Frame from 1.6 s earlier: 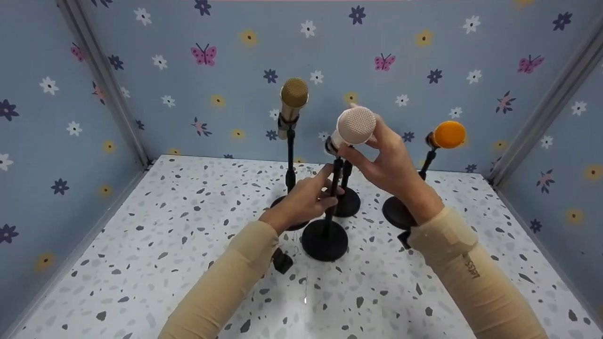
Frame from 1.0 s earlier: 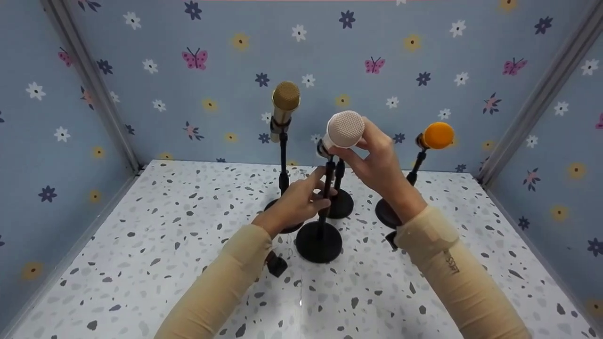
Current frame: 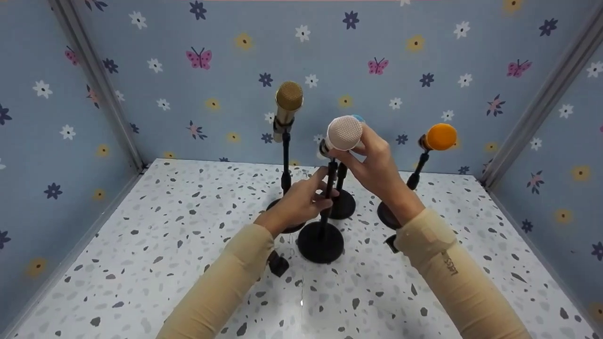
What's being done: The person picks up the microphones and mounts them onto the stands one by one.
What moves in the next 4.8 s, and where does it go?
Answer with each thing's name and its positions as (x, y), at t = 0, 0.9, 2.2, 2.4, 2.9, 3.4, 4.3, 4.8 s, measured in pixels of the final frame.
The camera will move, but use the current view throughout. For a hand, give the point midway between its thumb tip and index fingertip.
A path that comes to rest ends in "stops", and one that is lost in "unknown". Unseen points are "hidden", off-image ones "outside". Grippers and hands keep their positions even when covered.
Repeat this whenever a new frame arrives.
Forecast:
left hand: (327, 184) (327, 184) (327, 183) (327, 188) (325, 199) stops
right hand: (329, 136) (330, 220) (330, 244) stops

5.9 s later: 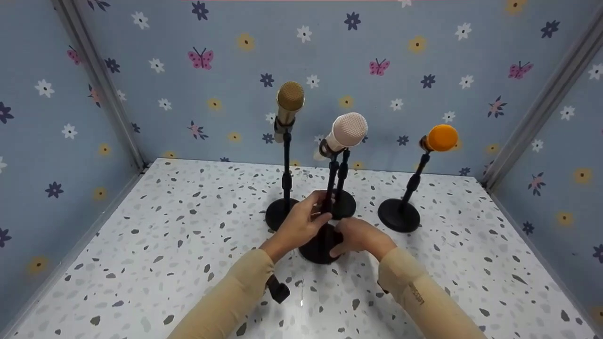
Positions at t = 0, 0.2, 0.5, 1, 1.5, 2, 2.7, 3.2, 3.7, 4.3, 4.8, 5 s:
white microphone: (343, 134) (342, 134) (340, 144) (340, 144) (341, 146) (340, 146) (341, 147) stops

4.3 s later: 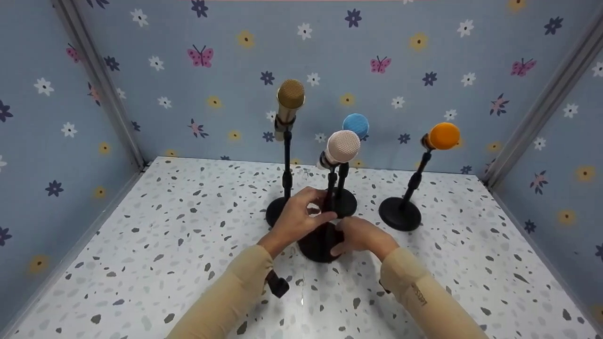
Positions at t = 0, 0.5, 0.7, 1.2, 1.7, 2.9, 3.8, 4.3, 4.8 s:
white microphone: (339, 150) (339, 149) (339, 149) (339, 149) (336, 148) (335, 148) (332, 145) (324, 137) (317, 128)
black round-base microphone stand: (326, 220) (325, 221) (326, 221) (325, 220) (324, 220) (325, 219) (322, 216) (316, 207) (310, 198)
gold microphone with black stand: (287, 156) (287, 156) (287, 156) (287, 156) (287, 156) (287, 156) (287, 156) (274, 154) (265, 152)
left hand: (327, 201) (326, 200) (328, 199) (327, 201) (327, 204) (324, 213) (309, 231) (301, 224) (296, 214)
right hand: (328, 243) (328, 244) (330, 244) (329, 243) (330, 243) (326, 242) (325, 239) (318, 229) (312, 215)

